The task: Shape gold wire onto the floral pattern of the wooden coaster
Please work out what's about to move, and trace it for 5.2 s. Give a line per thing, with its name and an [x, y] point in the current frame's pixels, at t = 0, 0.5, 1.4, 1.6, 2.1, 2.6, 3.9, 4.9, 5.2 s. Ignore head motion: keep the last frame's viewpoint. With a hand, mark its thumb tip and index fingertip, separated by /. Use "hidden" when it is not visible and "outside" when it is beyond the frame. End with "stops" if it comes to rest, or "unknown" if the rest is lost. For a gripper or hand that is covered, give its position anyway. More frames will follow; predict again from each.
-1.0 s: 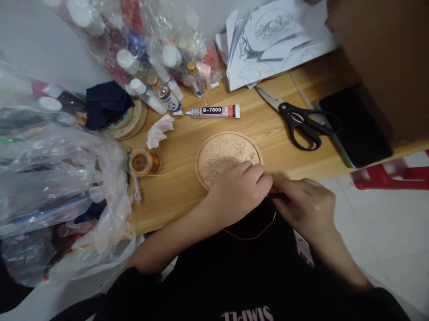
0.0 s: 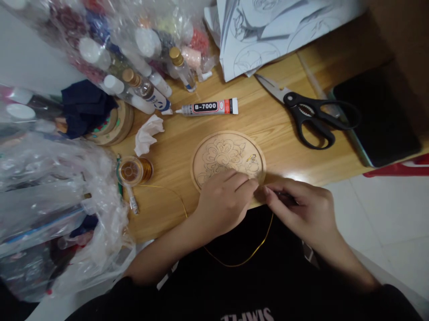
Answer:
round wooden coaster with floral pattern: [228, 163] [233, 168] [232, 175] [233, 175] stops
black tweezers: [284, 197] [282, 190] [241, 200] [240, 209] [247, 200] [255, 159] [242, 151] [241, 156] [238, 159]
thin gold wire: [233, 266] [226, 266] [225, 268] [223, 275] [223, 265] [234, 219] [233, 197] [231, 205] [230, 209]
left hand: [252, 185]/[256, 184] [237, 157]/[236, 141] [224, 183]/[220, 196] [232, 194]/[231, 202] [230, 194]/[240, 195] [234, 160]/[233, 147] [218, 158]/[221, 150] [223, 156]/[224, 145] [223, 158]/[225, 149]
right hand: [269, 191]/[266, 193] [267, 183]/[271, 193] [238, 195]/[242, 193] [233, 207]/[239, 198] [241, 197]/[243, 191] [246, 161]/[242, 155] [243, 145]/[236, 140] [242, 147]/[250, 151] [240, 152]/[236, 148]

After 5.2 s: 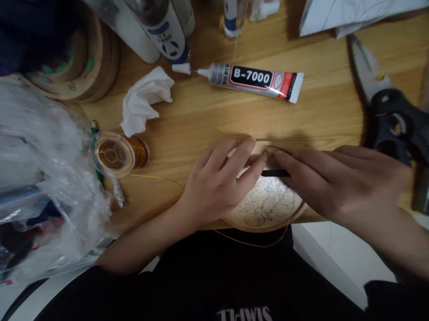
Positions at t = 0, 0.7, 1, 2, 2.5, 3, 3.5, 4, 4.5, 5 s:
black tweezers: [278, 173] outside [352, 163] [324, 166] [327, 168] [330, 168] [329, 166] [325, 174] [317, 183] [312, 186]
thin gold wire: [260, 246] [263, 261] [265, 262] [264, 256] [265, 257] [266, 255] [265, 252] [265, 253] [264, 255] [260, 256]

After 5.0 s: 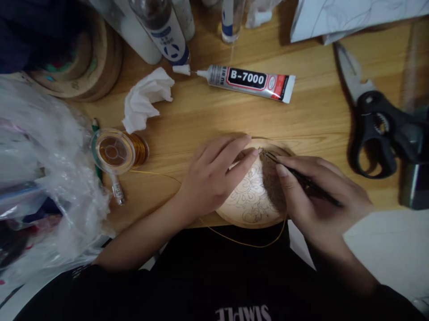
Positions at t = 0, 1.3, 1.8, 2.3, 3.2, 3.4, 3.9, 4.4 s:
left hand: [245, 165]/[256, 152] [247, 166]/[259, 153] [250, 165]/[259, 153] [251, 164]/[258, 152] [254, 165]/[261, 149] [256, 163]/[259, 148] [255, 163]/[259, 151] [249, 166]/[260, 155]

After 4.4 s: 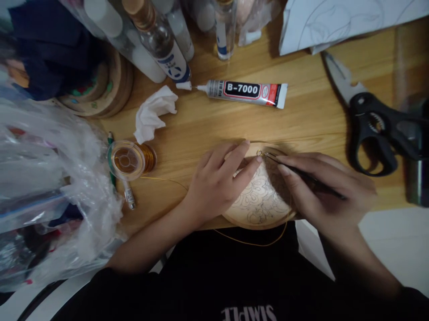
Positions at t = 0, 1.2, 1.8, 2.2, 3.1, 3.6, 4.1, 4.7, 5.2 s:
round wooden coaster with floral pattern: [259, 185] [259, 188] [258, 186] [257, 184] [259, 184] [259, 184] [268, 205] [259, 201] [258, 197]
black tweezers: [306, 176] [309, 169] [306, 172] [304, 176] [303, 179] [303, 180] [315, 166] [289, 176] [284, 175]
thin gold wire: [259, 245] [258, 248] [257, 247] [256, 243] [254, 246] [254, 246] [253, 262] [248, 253] [249, 249]
left hand: [249, 168]/[259, 158] [252, 169]/[259, 156] [251, 166]/[259, 156] [251, 168]/[259, 157] [247, 166]/[257, 152] [246, 165]/[257, 150] [239, 181]/[252, 166] [239, 184]/[246, 174] [241, 180]/[245, 171]
right hand: [281, 175]/[278, 160] [281, 169]/[276, 158] [279, 169]/[276, 156] [278, 173]/[276, 158] [277, 177]/[280, 159] [278, 175]/[279, 159] [281, 161]/[284, 155] [267, 180]/[254, 174] [268, 179]/[254, 174]

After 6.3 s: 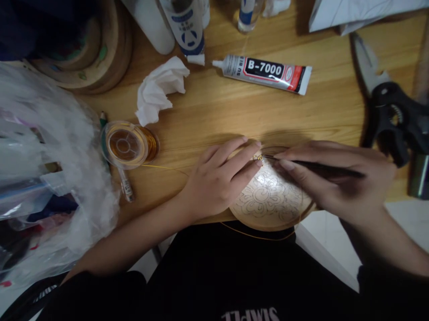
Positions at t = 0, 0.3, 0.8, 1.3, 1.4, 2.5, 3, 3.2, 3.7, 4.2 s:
round wooden coaster with floral pattern: [272, 186] [272, 186] [271, 188] [271, 190] [272, 190] [274, 195] [272, 193] stops
black tweezers: [314, 166] [306, 180] [304, 181] [302, 186] [300, 187] [297, 191] [321, 164] [309, 172] [315, 180] [301, 180]
thin gold wire: [267, 239] [266, 244] [263, 245] [259, 248] [259, 248] [258, 251] [261, 254] [261, 252] [256, 247] [251, 241]
left hand: [252, 173]/[259, 166] [250, 173]/[259, 164] [251, 172]/[258, 165] [251, 172]/[258, 166] [251, 172]/[258, 166] [244, 171]/[258, 156] stops
right hand: [282, 165]/[278, 160] [279, 173]/[273, 162] [281, 175]/[277, 164] [278, 174]/[275, 166] [277, 174]/[276, 167] [277, 182]/[275, 176] [298, 167]/[290, 156] [290, 172]/[289, 169] [292, 174]/[291, 173] [292, 178]/[281, 173]

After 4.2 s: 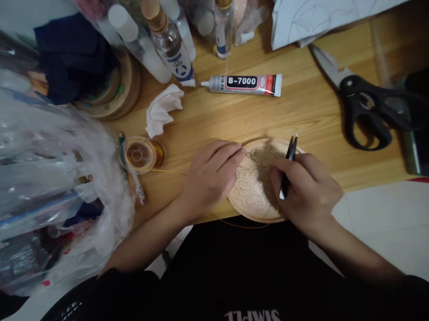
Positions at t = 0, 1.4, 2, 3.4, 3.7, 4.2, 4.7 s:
black tweezers: [288, 167] [272, 170] [269, 171] [312, 160] [317, 156] [292, 154] [292, 153]
thin gold wire: [251, 227] [244, 231] [244, 233] [253, 241] [255, 239] [250, 235] [251, 236]
right hand: [282, 167]/[270, 164] [268, 171]/[266, 176] [265, 173]/[270, 184] [285, 168]/[274, 161] [281, 156]/[273, 147] [268, 143]/[263, 152] [267, 139]/[265, 142]

